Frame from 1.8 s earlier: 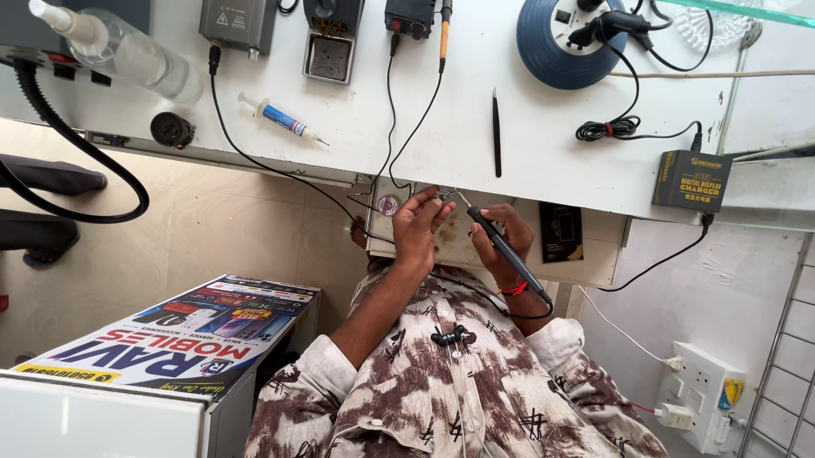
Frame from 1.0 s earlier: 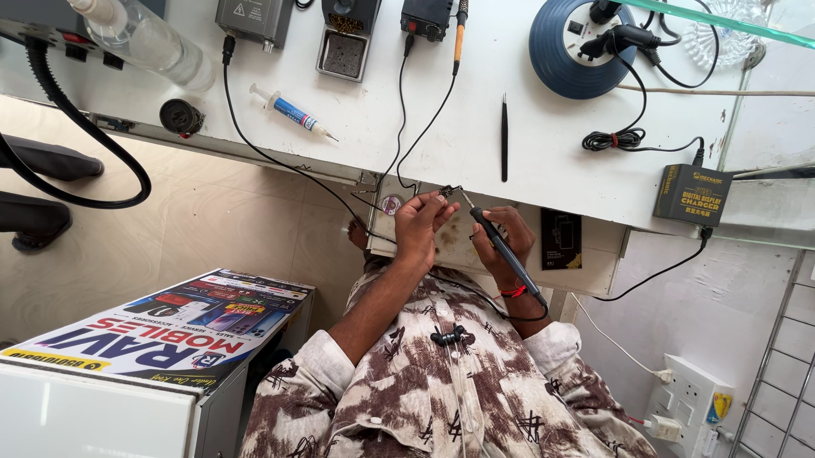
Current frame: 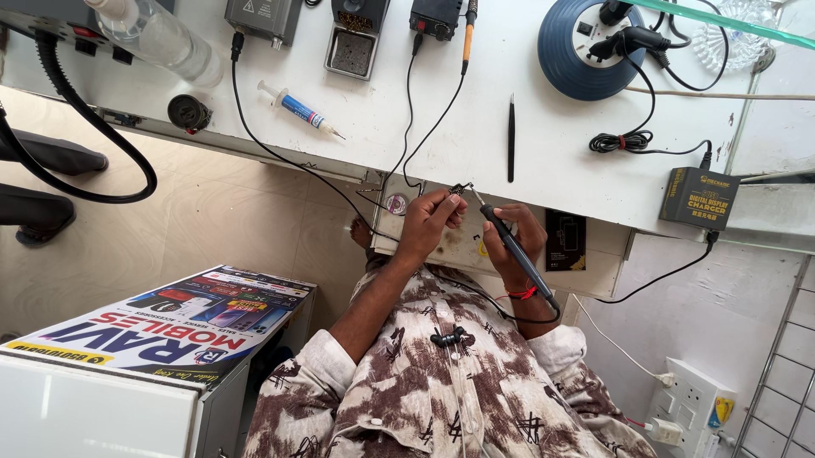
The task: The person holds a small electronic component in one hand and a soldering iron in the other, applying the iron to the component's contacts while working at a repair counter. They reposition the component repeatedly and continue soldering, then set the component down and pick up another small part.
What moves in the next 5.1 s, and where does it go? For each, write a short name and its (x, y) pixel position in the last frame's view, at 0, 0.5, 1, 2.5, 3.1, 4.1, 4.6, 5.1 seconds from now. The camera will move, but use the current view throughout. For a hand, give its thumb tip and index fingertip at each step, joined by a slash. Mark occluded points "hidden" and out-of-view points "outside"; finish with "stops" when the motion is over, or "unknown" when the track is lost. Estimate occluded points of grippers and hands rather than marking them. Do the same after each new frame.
black soldering iron: (509, 242) (514, 246) (565, 284) (654, 245) (690, 243) (654, 253) (669, 261) (645, 231)
small black circuit board: (456, 190) (447, 187) (479, 209) (580, 190) (607, 186) (591, 203) (608, 214) (595, 187)
left hand: (456, 198)/(463, 210) (444, 198)/(455, 208) (474, 219)/(481, 228) (580, 200)/(580, 202) (608, 195)/(606, 203) (593, 214)/(599, 225) (607, 221)/(611, 228) (593, 192)/(594, 203)
right hand: (491, 222)/(501, 215) (496, 230)/(508, 220) (545, 269)/(559, 254) (626, 237)/(648, 221) (658, 229)/(676, 214) (631, 242)/(641, 234) (649, 249)/(658, 240) (626, 218)/(633, 210)

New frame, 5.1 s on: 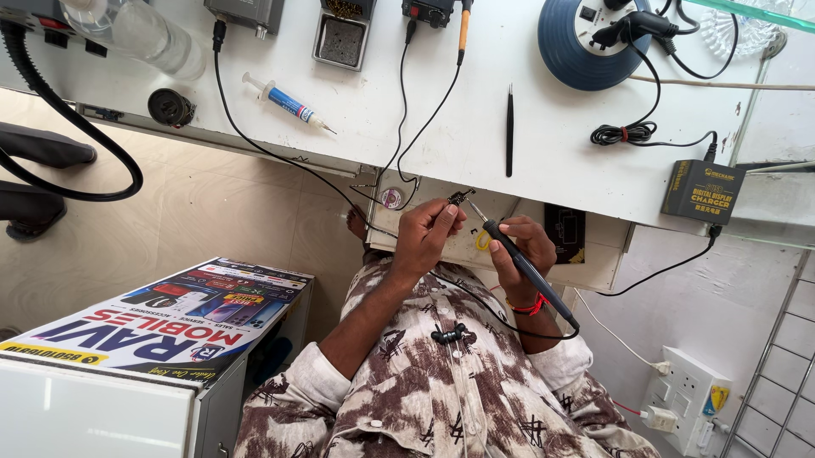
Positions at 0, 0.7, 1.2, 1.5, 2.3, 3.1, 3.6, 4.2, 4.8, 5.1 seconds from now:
black soldering iron: (518, 257) (514, 231) (525, 225) (524, 207) (554, 214) (552, 208) (601, 235) (589, 256) (572, 248) (510, 252)
small black circuit board: (457, 198) (457, 178) (470, 173) (471, 168) (492, 162) (476, 149) (489, 171) (492, 188) (482, 204) (457, 202)
left hand: (452, 206)/(460, 219) (454, 186)/(461, 199) (466, 182)/(474, 195) (468, 173)/(477, 186) (486, 169)/(492, 181) (472, 157)/(481, 167) (482, 177)/(489, 191) (488, 192)/(493, 205) (476, 210)/(484, 221) (451, 206)/(455, 222)
right hand: (495, 240)/(504, 228) (489, 214)/(499, 205) (501, 208)/(511, 200) (503, 196)/(511, 188) (532, 200)/(541, 190) (529, 194)/(537, 184) (586, 245)/(597, 230) (587, 278)/(581, 278) (553, 250)/(558, 241) (508, 242)/(500, 235)

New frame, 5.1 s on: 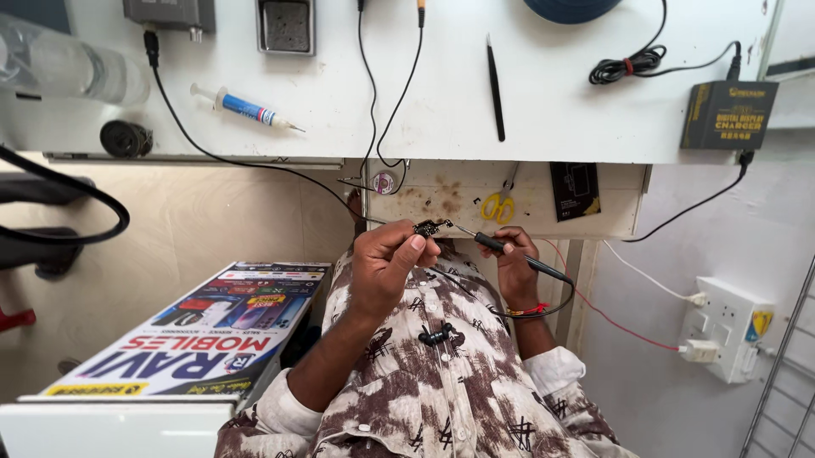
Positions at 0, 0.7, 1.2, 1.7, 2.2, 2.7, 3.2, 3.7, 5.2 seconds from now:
black soldering iron: (512, 253) (482, 271) (477, 274) (509, 289) (494, 273) (483, 277) (471, 276) (495, 278) (501, 434)
small black circuit board: (427, 228) (397, 241) (359, 243) (381, 242) (370, 225) (376, 234) (377, 243) (361, 245) (330, 253)
left hand: (419, 236)/(429, 251) (384, 248)/(394, 263) (347, 253)/(362, 266) (369, 254)/(387, 265) (360, 241)/(380, 248) (365, 246)/(383, 255) (364, 255)/(383, 264) (348, 261)/(370, 266) (317, 268)/(341, 274)
right hand: (507, 241)/(497, 232) (493, 259)/(486, 252) (480, 261)/(475, 255) (526, 290)/(509, 281) (503, 257)/(490, 252) (488, 267)/(478, 254) (471, 265)/(461, 252) (509, 288)/(497, 263) outside

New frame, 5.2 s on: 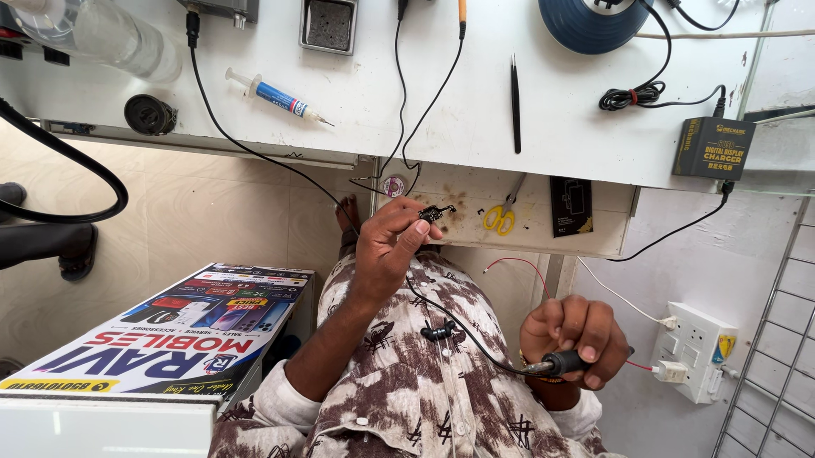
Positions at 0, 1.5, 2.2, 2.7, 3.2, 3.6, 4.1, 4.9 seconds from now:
black soldering iron: (570, 361) (521, 220) (525, 217) (534, 219) (517, 231) (518, 231) (509, 256) (502, 252)
small black circuit board: (432, 214) (435, 219) (438, 218) (438, 212) (434, 203) (434, 202) (434, 198) (443, 193)
left hand: (423, 224)/(436, 233) (427, 229)/(440, 237) (432, 228)/(443, 236) (432, 223)/(443, 231) (427, 213)/(439, 224) (427, 213)/(439, 221) (427, 207)/(437, 217) (436, 203)/(446, 215)
right hand: (575, 382)/(593, 387) (531, 217)/(533, 211) (529, 213)/(535, 206) (531, 223)/(547, 221) (510, 235)/(522, 232) (535, 241)/(527, 229) (526, 249)/(508, 244) (521, 241)/(505, 251)

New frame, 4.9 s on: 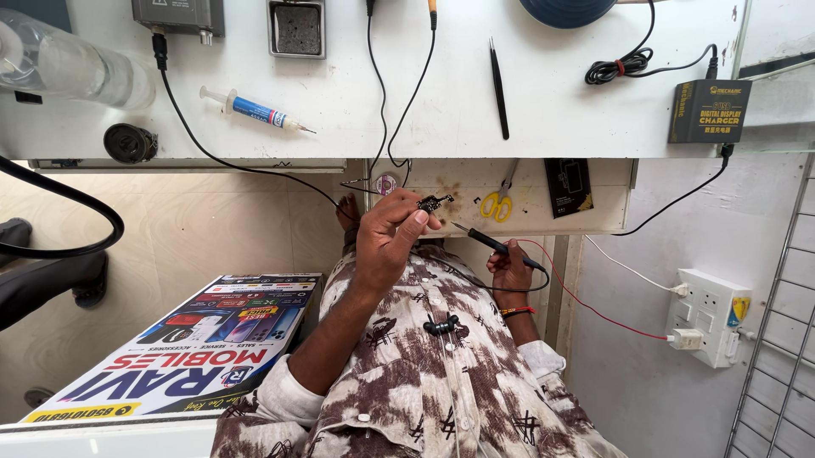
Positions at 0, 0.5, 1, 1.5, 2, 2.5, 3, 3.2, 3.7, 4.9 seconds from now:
black soldering iron: (499, 247) (518, 270) (383, 247) (388, 213) (504, 300) (507, 310) (492, 298) (472, 296) (451, 267) (466, 216)
small black circuit board: (429, 202) (395, 199) (184, 225) (112, 286) (266, 203) (256, 183) (217, 166) (198, 171) (191, 175) (217, 233)
left hand: (423, 214)/(434, 224) (388, 214)/(403, 218) (184, 238)/(200, 229) (108, 308)/(118, 275) (257, 222)/(283, 229) (245, 201)/(273, 210) (206, 185)/(239, 193) (189, 190)/(223, 197) (183, 193)/(218, 199) (201, 254)/(212, 256)
right hand: (517, 234)/(502, 245) (552, 282)/(526, 269) (408, 247)/(389, 241) (434, 219)/(413, 200) (552, 314)/(513, 297) (563, 315)/(512, 297) (549, 286)/(483, 280) (530, 278)/(463, 276) (501, 235)/(438, 257) (514, 193)/(457, 217)

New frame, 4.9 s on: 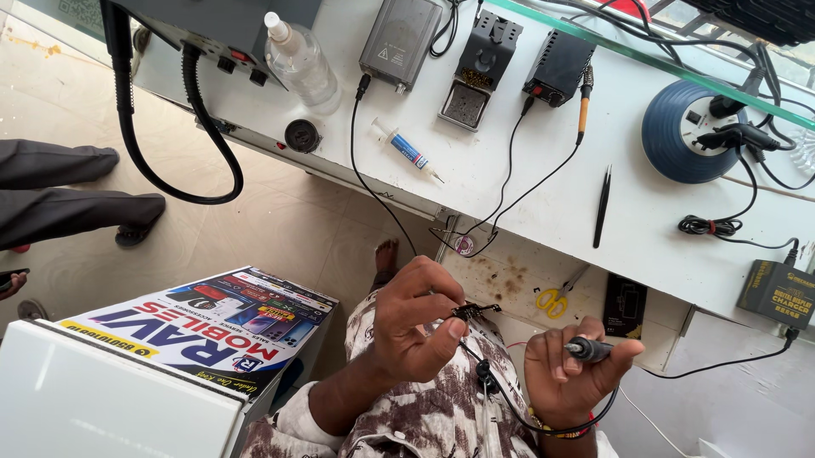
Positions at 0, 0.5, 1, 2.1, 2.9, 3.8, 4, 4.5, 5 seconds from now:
black soldering iron: (591, 350) (581, 341) (586, 304) (512, 252) (509, 249) (508, 257) (505, 255) stops
small black circuit board: (469, 310) (474, 306) (476, 268) (499, 269) (493, 272) (495, 279) (491, 277) (486, 276) (484, 274)
black tweezers: (602, 209) (602, 209) (602, 209) (602, 209) (580, 237) (611, 236) (617, 229) (613, 214) (599, 212)
left hand: (459, 322)/(452, 322) (464, 316)/(455, 315) (468, 280)/(470, 290) (487, 278)/(499, 293) (485, 280)/(491, 298) (487, 288)/(491, 305) (483, 286)/(488, 303) (478, 284)/(485, 302) (476, 281)/(482, 301)
right hand: (640, 349)/(585, 348) (634, 346)/(582, 343) (631, 346)/(614, 309) (568, 236)/(580, 236) (581, 264)/(579, 248) (608, 253)/(606, 244) (611, 251)/(611, 239) (607, 232)/(616, 217) (594, 229)/(603, 215)

